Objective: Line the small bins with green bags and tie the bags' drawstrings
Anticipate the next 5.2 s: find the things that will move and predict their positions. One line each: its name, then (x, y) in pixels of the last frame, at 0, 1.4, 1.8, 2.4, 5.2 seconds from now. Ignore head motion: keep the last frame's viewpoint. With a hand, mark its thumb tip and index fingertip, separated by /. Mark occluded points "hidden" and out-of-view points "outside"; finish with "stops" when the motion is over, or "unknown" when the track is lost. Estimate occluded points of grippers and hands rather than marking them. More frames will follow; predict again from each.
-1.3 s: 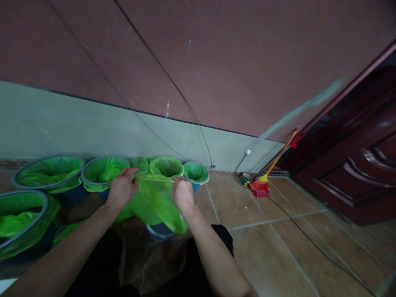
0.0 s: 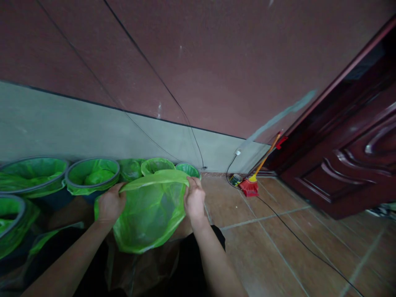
green plastic bin bag: (148, 210) (153, 205) (156, 166) (139, 204) (142, 213)
left hand: (121, 190)/(125, 184) (120, 196)/(119, 195) (92, 174)/(93, 182) (96, 212)/(101, 207) (139, 190)/(137, 192)

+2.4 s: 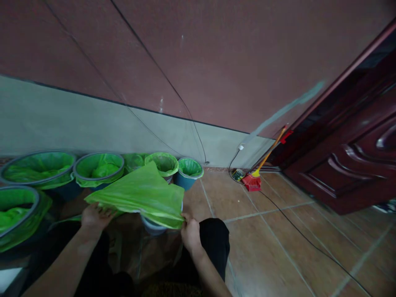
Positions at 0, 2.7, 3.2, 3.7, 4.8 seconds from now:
green plastic bin bag: (144, 196) (147, 204) (160, 206) (160, 205) (164, 204)
left hand: (103, 202)/(108, 198) (143, 183)/(141, 185) (155, 193)/(155, 195) (157, 191)/(157, 194) (150, 198)/(149, 201)

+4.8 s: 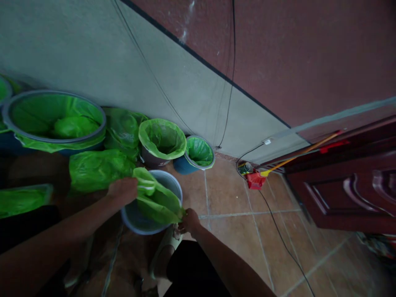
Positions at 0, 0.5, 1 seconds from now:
left hand: (136, 190)/(135, 195) (127, 200)/(126, 201) (126, 195)/(128, 183)

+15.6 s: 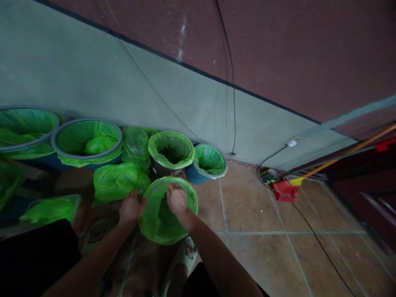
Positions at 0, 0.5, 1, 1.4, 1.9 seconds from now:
left hand: (144, 198)/(139, 195) (142, 200)/(146, 202) (153, 201)/(151, 202) (155, 187)/(157, 186) unknown
right hand: (171, 192)/(168, 188) (161, 184)/(157, 182) (171, 181)/(168, 174) (173, 179)/(170, 180) (183, 182)/(182, 178)

